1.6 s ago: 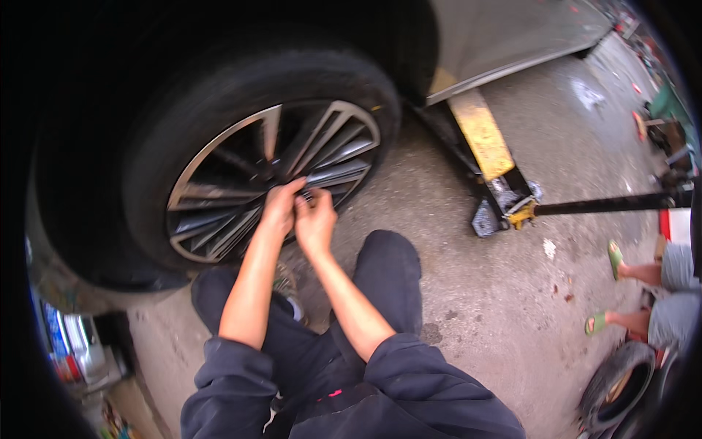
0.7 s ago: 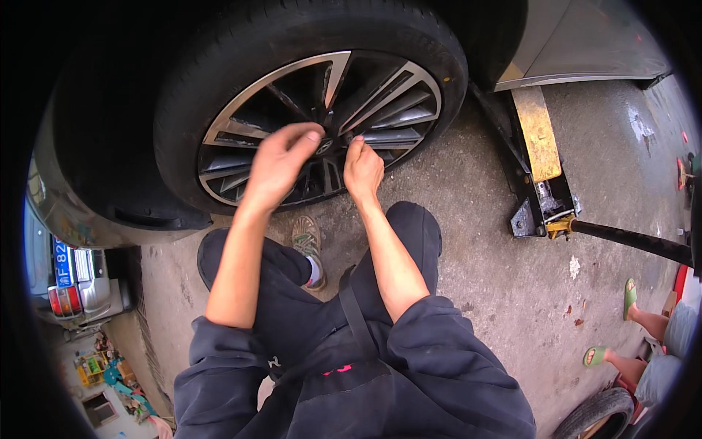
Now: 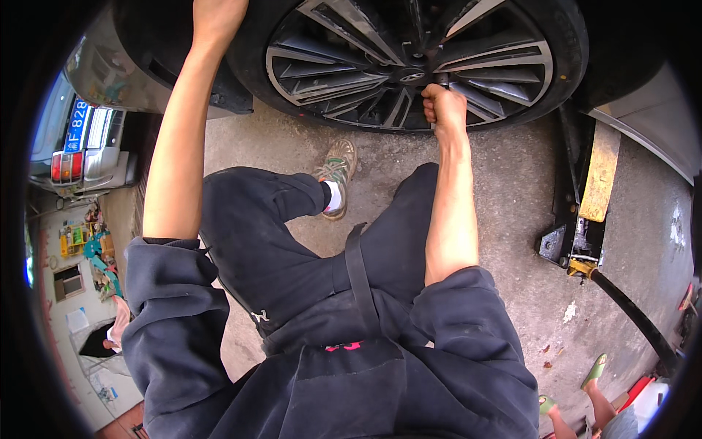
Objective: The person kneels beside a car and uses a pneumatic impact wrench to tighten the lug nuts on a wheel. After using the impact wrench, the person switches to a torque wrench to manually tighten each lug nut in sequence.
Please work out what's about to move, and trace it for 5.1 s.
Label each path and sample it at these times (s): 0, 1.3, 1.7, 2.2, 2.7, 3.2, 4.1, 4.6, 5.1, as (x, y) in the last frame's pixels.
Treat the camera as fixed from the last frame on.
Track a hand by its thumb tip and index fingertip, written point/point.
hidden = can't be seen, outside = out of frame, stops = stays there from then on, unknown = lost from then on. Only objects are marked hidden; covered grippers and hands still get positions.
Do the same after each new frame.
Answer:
grey and yellow pneumatic impact wrench with air hose: hidden (398, 378) (398, 378) (392, 385) (410, 282) (396, 199) (385, 180) (405, 167) (402, 162)
black lug nut socket: (440, 80) (427, 70) (442, 55) (448, 100) (442, 87) stops
left hand: outside (434, 56)/(448, 81) (446, 30)/(451, 41) (453, 72)/(458, 87) (408, 228)/(435, 228) (402, 186)/(411, 199) (374, 99)/(409, 132) (385, 90)/(420, 119) (396, 99)/(409, 115)
right hand: (426, 89)/(432, 97) (461, 237)/(467, 237) (369, 355)/(368, 364) (375, 370)/(370, 375) (381, 327)/(385, 322) (429, 237)/(438, 204) (416, 203)/(421, 190) (428, 188)/(430, 159) (436, 201)/(436, 169)

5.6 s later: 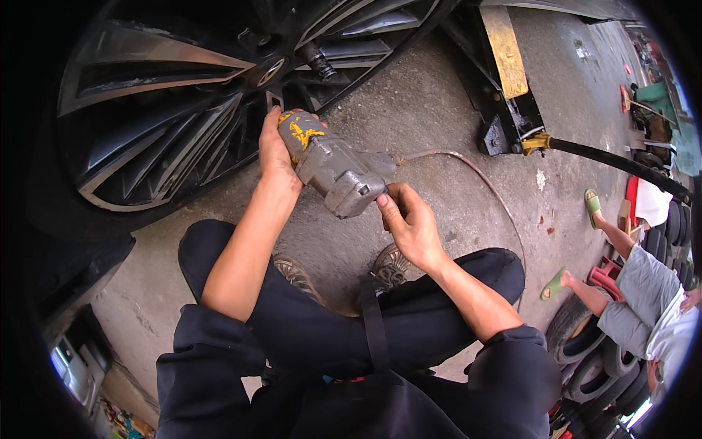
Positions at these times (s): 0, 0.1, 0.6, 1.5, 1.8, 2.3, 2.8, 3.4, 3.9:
grey and yellow pneumatic impact wrench with air hose: (329, 167) (327, 168) (312, 171) (370, 164) (375, 154) (375, 154) (373, 149) stops
left hand: (277, 104)/(300, 112) (275, 109)/(297, 117) (256, 123)/(286, 126) (321, 91)/(359, 93) (306, 76)/(360, 80) (322, 82)/(351, 76) (300, 66)/(350, 72) (330, 56)/(347, 73) (332, 57)/(340, 80)
right hand: (379, 199)/(382, 199) (376, 200)/(384, 197) (359, 204)/(382, 195) (387, 165)/(388, 145) (401, 154)/(396, 128) (400, 158)/(397, 130) (385, 159)/(387, 131) (386, 147)/(389, 132) (394, 156)/(387, 131)

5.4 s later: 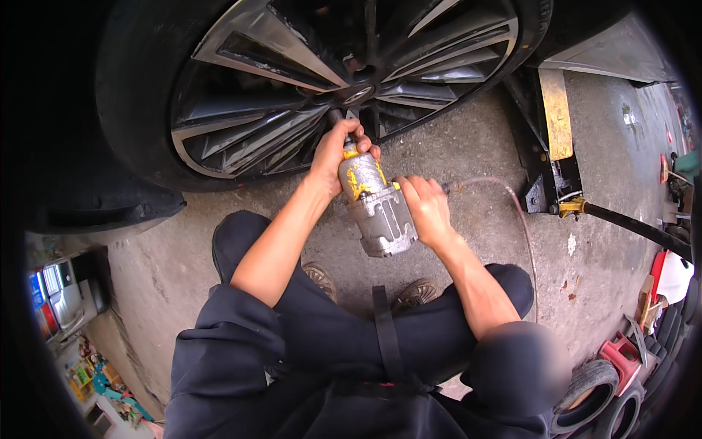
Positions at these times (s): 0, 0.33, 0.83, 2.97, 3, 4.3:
grey and yellow pneumatic impact wrench with air hose: (373, 204) (389, 228) (371, 214) (411, 192) (410, 193) (407, 225)
black lug nut socket: (338, 120) (345, 127) (329, 111) (359, 83) (356, 83) (370, 129)
left hand: (356, 120)/(357, 134) (369, 137)/(372, 154) (346, 110)/(342, 135) (388, 82)/(381, 106) (385, 82)/(379, 106) (388, 136)/(386, 154)
right hand: (404, 201)/(400, 187) (420, 221)/(413, 199) (404, 209)/(399, 186) (416, 205)/(421, 176) (415, 206)/(420, 177) (428, 230)/(427, 194)

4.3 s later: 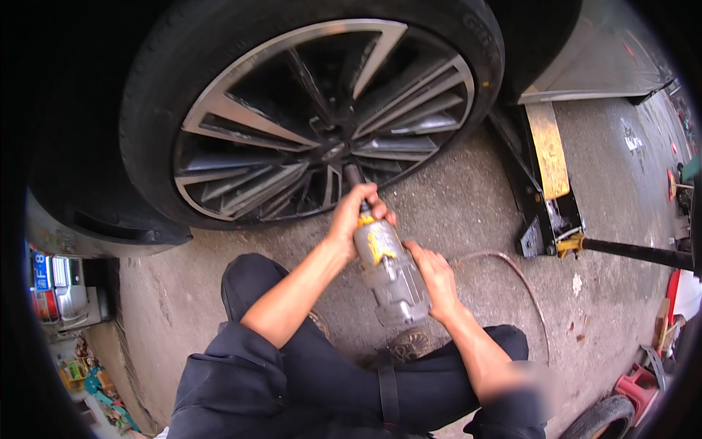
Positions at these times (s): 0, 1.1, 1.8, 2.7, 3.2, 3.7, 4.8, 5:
grey and yellow pneumatic impact wrench with air hose: (389, 271) (383, 243) (388, 238) (401, 232) (395, 229) (400, 228) (370, 238) (369, 232)
black lug nut socket: (354, 179) (355, 166) (356, 164) (367, 140) hidden hidden (338, 137) (335, 133)
left hand: (372, 185)/(370, 203) (373, 160)/(372, 181) (373, 161)/(371, 177) (390, 149)/(387, 163) (378, 141)/(374, 159) (386, 141)/(381, 159) (346, 134)/(340, 161) (343, 129)/(339, 153)
right hand: (413, 277)/(410, 241) (407, 247)/(405, 226) (415, 241)/(413, 231) (422, 247)/(423, 216) (415, 239)/(419, 222) (425, 243)/(422, 212) (396, 244)/(397, 222) (390, 247)/(391, 216)

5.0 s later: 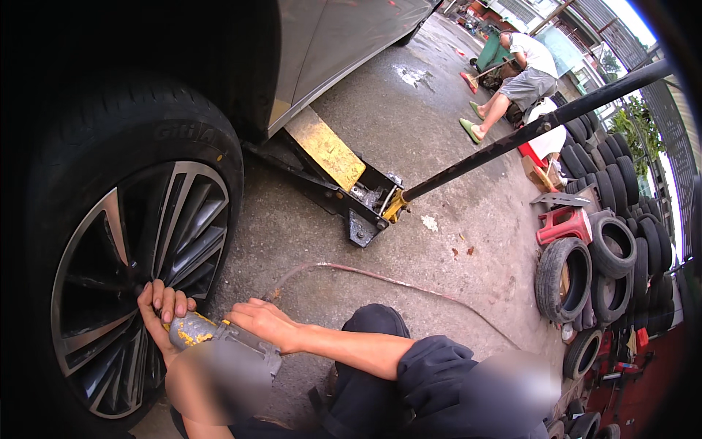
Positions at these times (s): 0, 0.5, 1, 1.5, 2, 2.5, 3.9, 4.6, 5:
grey and yellow pneumatic impact wrench with air hose: (223, 346) (224, 350) (224, 349) (229, 351) (232, 340) (225, 344) (233, 334) (243, 379) (226, 371)
black lug nut socket: (143, 289) (142, 289) (142, 288) (148, 289) (148, 284) (153, 293) (150, 285) (155, 330) (148, 323)
left hand: (145, 280)/(156, 303) (147, 280)/(157, 303) (147, 279)/(157, 300) (152, 282)/(162, 303) (152, 279)/(163, 299) (141, 284)/(161, 289) (154, 287)/(170, 292) (167, 333)/(179, 341) (150, 322)/(167, 329)
right hand: (246, 341)/(227, 320) (247, 345)/(230, 322) (247, 345)/(234, 324) (250, 342)/(234, 322) (251, 334)/(235, 313) (250, 339)/(232, 315) (255, 328)/(250, 313) (266, 358)/(244, 347) (251, 350)/(230, 341)

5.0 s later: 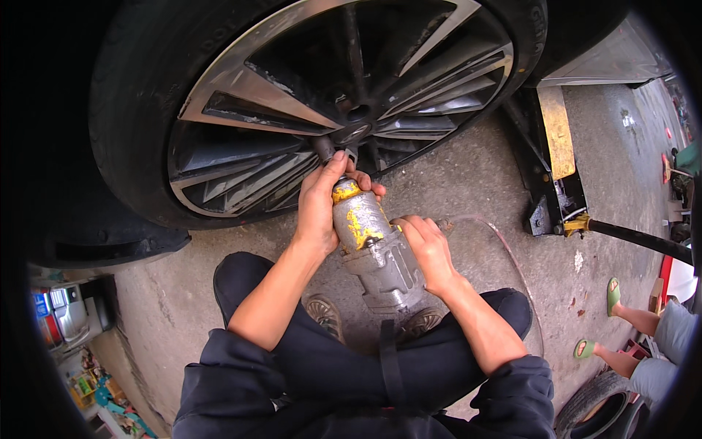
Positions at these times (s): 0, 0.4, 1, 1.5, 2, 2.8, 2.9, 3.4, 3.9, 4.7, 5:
grey and yellow pneumatic impact wrench with air hose: (373, 246) (371, 244) (386, 264) (374, 241) (371, 239) (401, 230) (399, 232) (400, 232) (406, 228) (420, 232) (424, 215)
black lug nut socket: (326, 149) (327, 147) (340, 171) (333, 158) (332, 155) (365, 145) (363, 148) (365, 147) (367, 146) (385, 126) (386, 121)
left hand: (338, 149)/(351, 168) (341, 145)/(351, 163) (360, 181)/(367, 197) (345, 155)/(355, 172) (346, 154)/(351, 169) (379, 148)/(384, 161) (379, 151)/(384, 163) (386, 148)/(384, 161) (382, 144)/(386, 159) (402, 135)/(406, 157) (394, 119)/(399, 141)
right hand: (405, 245)/(395, 222) (400, 242)/(395, 228) (413, 263)/(405, 241) (401, 242)/(394, 223) (401, 240)/(397, 227) (428, 232)/(423, 213) (427, 232)/(422, 214) (427, 231)/(421, 214) (429, 226)/(427, 217) (445, 233)/(442, 211) (445, 221)/(443, 195)

